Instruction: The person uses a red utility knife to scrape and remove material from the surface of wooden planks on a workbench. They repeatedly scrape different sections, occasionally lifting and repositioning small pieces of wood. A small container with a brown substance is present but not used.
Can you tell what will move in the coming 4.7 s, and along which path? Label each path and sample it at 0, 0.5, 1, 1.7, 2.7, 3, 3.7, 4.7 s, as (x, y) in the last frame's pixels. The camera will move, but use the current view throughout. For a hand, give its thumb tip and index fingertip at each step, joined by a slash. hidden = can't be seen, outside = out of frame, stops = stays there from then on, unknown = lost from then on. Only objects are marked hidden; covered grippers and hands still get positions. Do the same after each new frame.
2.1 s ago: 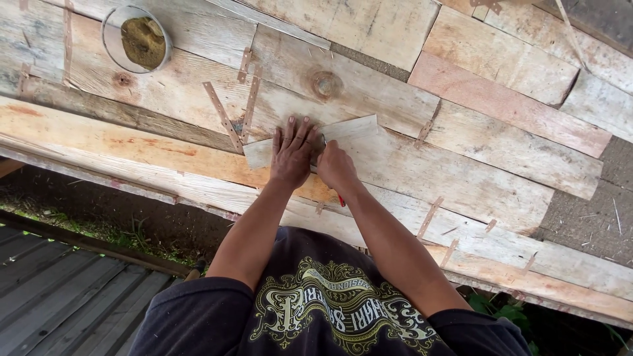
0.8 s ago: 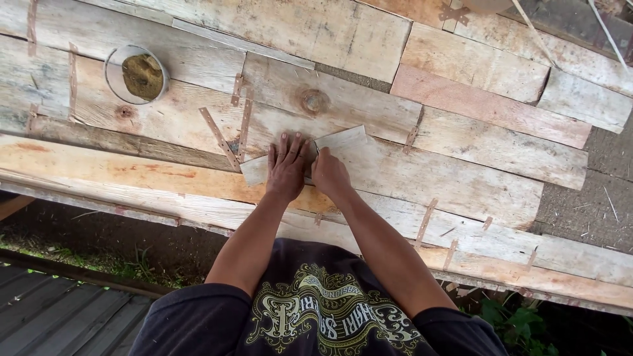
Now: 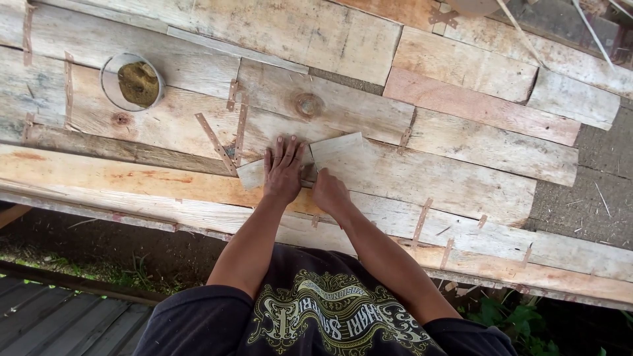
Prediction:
red utility knife: (318, 176) (360, 162) (351, 156) (370, 150) (396, 110) (395, 111) (388, 106) (352, 82)
pale wood veneer strip: (280, 164) (284, 165) (257, 160) (311, 133) (349, 91) (348, 91) (349, 88) (346, 85)
short pale veneer offcut: hidden (349, 148) (329, 153) (353, 143) (331, 148) stops
left hand: (301, 167)/(303, 143) (301, 168)/(304, 150) (286, 142)/(294, 138) (351, 120)/(352, 113) (347, 115)/(345, 86) (348, 113)/(346, 86) (349, 114)/(344, 83) (352, 112)/(340, 88)
right hand: (316, 182)/(321, 184) (344, 168)/(361, 154) (346, 166)/(351, 154) (355, 137)/(357, 137) (383, 104)/(385, 104) (382, 109)/(386, 105) (381, 95)/(387, 93) (332, 79)/(335, 78)

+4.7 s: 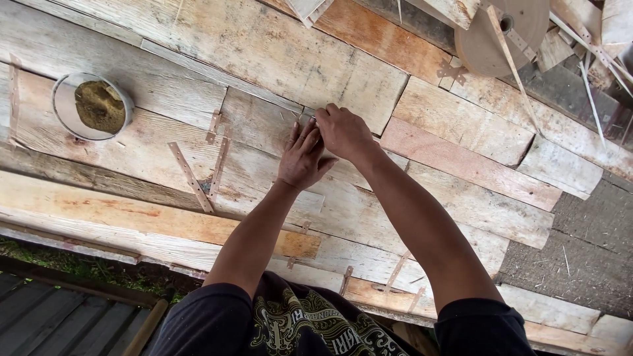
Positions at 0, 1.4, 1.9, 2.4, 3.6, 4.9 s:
red utility knife: (341, 129) (358, 132) (361, 134) (355, 179) (375, 172) (418, 174)
pale wood veneer strip: (334, 131) (336, 129) (337, 129) (329, 152) (333, 133) (336, 131)
left hand: (338, 158)/(328, 133) (338, 155)/(328, 133) (338, 155)/(328, 130) (316, 161)/(313, 153) (299, 122)/(294, 110) (302, 119)/(298, 111)
right hand: (320, 122)/(324, 121) (324, 119)/(321, 119) (330, 123)/(327, 122) (322, 161)/(321, 156) (368, 167)/(373, 158) (386, 157)/(390, 159)

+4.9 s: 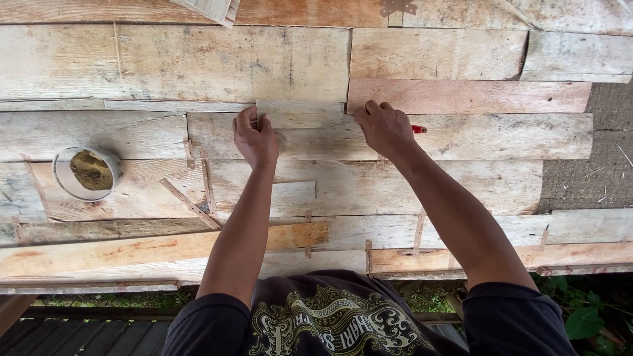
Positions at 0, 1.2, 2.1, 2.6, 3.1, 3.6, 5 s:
red utility knife: (401, 127) (337, 219) (253, 248) (250, 238) (246, 256) (181, 256) (152, 245)
pale wood veneer strip: (301, 115) (234, 208) (168, 249) (170, 252) (161, 262) (161, 258) (158, 263)
left hand: (264, 117)/(255, 110) (210, 214)/(181, 214) (159, 260)/(122, 264) (173, 262)/(137, 260) (162, 267)/(130, 266) (166, 260)/(131, 262) (167, 265)/(129, 263)
right hand: (361, 121)/(366, 122) (296, 217)/(303, 217) (225, 249)/(233, 245) (223, 245)/(220, 246) (218, 256)/(229, 256) (170, 261)/(168, 252) (145, 255)/(141, 235)

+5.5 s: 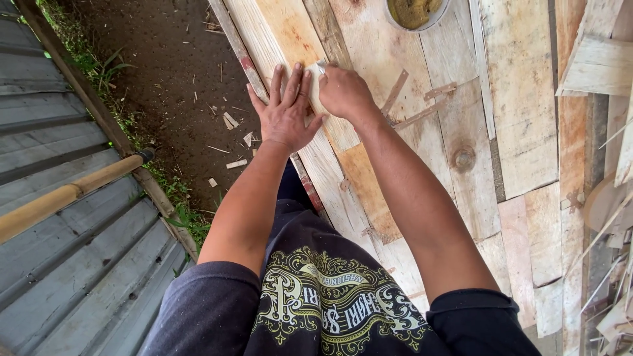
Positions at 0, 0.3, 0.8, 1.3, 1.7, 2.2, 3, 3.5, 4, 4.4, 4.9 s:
red utility knife: (334, 84) (340, 106) (337, 109) (338, 111) (338, 113) (337, 110) (337, 109) (338, 114) (343, 124) (348, 137) (358, 161)
right hand: (322, 74)/(321, 64) (322, 74)/(328, 65) (324, 80)/(328, 63) (326, 82)/(332, 64) (326, 85)/(331, 66) (327, 91)/(335, 71) (327, 94)/(330, 73) (330, 102)/(333, 81) (335, 114)/(336, 92) (342, 127)/(345, 107) (352, 150)/(351, 131)

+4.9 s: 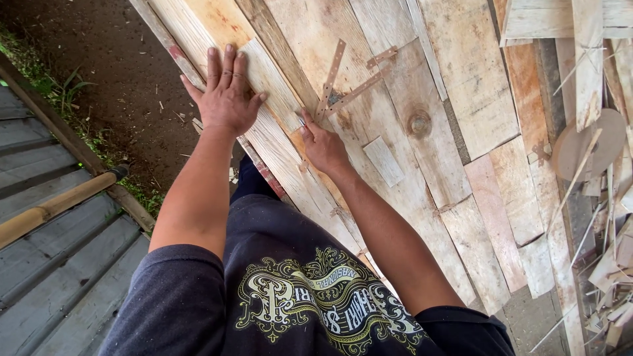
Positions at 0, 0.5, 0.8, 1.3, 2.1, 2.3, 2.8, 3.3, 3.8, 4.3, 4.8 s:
red utility knife: (313, 138) (323, 155) (321, 150) (281, 94) (270, 75) (271, 77) (279, 87) (285, 97) (292, 107) (300, 121) (308, 133)
right hand: (303, 128)/(302, 109) (315, 146)/(313, 125) (313, 141)/(311, 123) (268, 67)/(267, 50) (258, 57)/(261, 41) (260, 63)/(263, 46) (266, 73)/(270, 52) (273, 87)/(277, 66) (280, 97)/(283, 76) (290, 112)/(292, 90) (297, 125)/(299, 103)

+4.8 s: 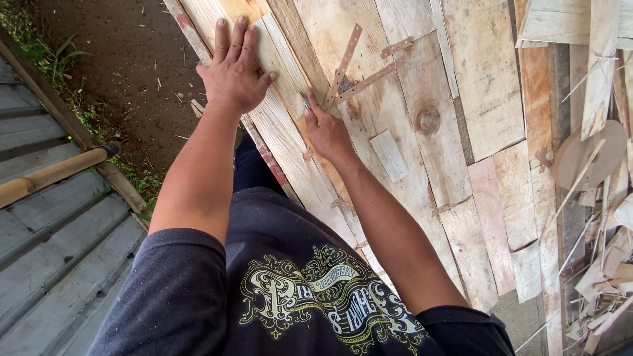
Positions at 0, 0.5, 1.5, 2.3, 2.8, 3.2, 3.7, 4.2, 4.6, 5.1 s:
red utility knife: (315, 121) (324, 136) (320, 112) (348, 131) (430, 180) (470, 175) (469, 175) (467, 172) (464, 173) (474, 169)
pale wood veneer strip: (287, 62) (293, 64) (284, 61) (321, 73) (434, 124) (471, 128) (470, 128) (464, 129) stops
left hand: (280, 71)/(252, 24) (280, 72)/(253, 25) (248, 47)/(239, 11) (288, 36)/(293, 28) (415, 88)/(430, 81) (446, 96)/(462, 88) (447, 100)/(469, 92) (435, 142)/(462, 125) (429, 142)/(458, 124) (435, 141)/(462, 125)
right hand: (305, 111)/(308, 88) (315, 125)/(317, 105) (304, 117)/(321, 103) (340, 119)/(349, 115) (439, 164)/(442, 166) (471, 166)/(478, 162) (472, 168)/(478, 165) (467, 161)/(473, 159) (465, 165)/(472, 164) (468, 156)/(479, 162)

